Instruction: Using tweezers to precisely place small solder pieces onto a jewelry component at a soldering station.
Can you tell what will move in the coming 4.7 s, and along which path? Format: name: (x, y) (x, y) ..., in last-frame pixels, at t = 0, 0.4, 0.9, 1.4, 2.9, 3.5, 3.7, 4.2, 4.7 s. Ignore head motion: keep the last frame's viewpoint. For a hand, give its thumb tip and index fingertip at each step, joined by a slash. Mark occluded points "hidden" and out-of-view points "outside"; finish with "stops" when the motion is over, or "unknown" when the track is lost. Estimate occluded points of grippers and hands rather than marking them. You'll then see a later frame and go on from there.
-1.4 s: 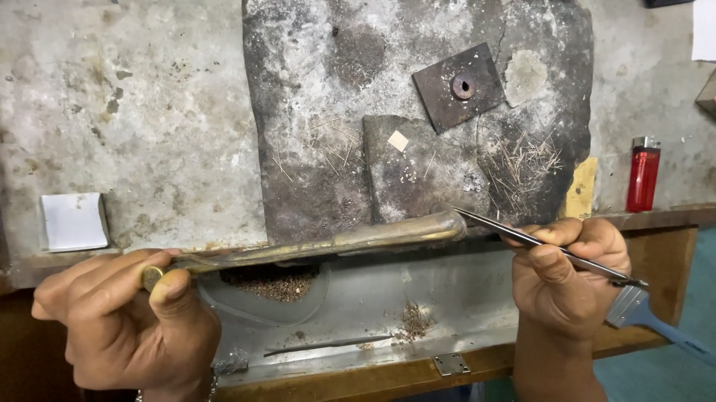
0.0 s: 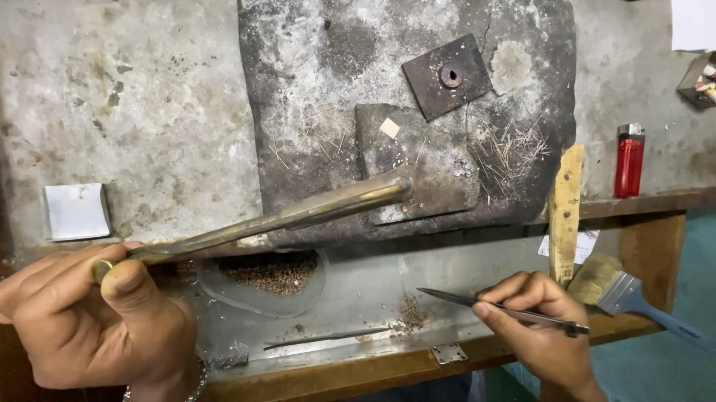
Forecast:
brass soldering torch: (263, 224) (263, 224) (261, 225) (267, 228) (278, 214) (292, 234) (299, 236) stops
metal tweezers: (503, 310) (490, 315) (480, 307) (477, 327) (552, 283) (523, 235) (524, 234) (528, 238) (528, 239)
left hand: (118, 261)/(106, 258) (117, 265)/(109, 263) (110, 267)/(108, 263) (118, 267)/(111, 267) (141, 252)/(125, 253) (158, 256)/(137, 251) (163, 252)/(139, 250) (155, 255)/(136, 253) (156, 256)/(138, 252)
right hand: (482, 308)/(514, 314) (467, 316)/(497, 319) (461, 311)/(486, 309) (453, 325)/(480, 339) (527, 273)/(587, 300) (525, 242)/(557, 247) stops

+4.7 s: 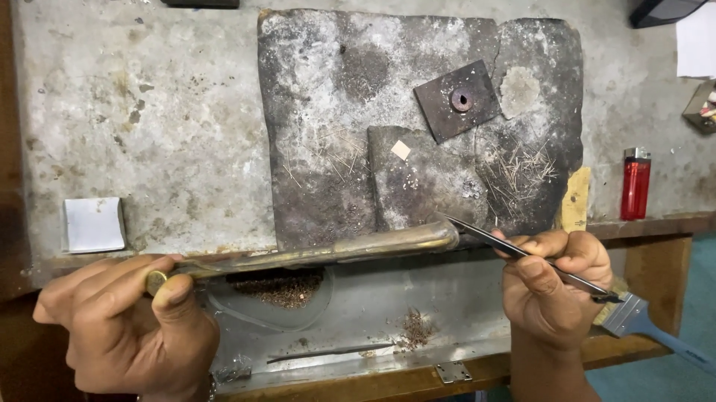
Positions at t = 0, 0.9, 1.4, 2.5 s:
brass soldering torch: (310, 254) (299, 253) (282, 246) (270, 243)
metal tweezers: (534, 259) (532, 258) (553, 292) (558, 254)
left hand: (171, 273)/(152, 268) (160, 276)/(138, 277) (144, 277)/(128, 277) (137, 278)/(117, 278)
right hand: (531, 266)/(560, 267) (532, 266)/(561, 267) (547, 300)/(579, 300) (515, 243)/(564, 260)

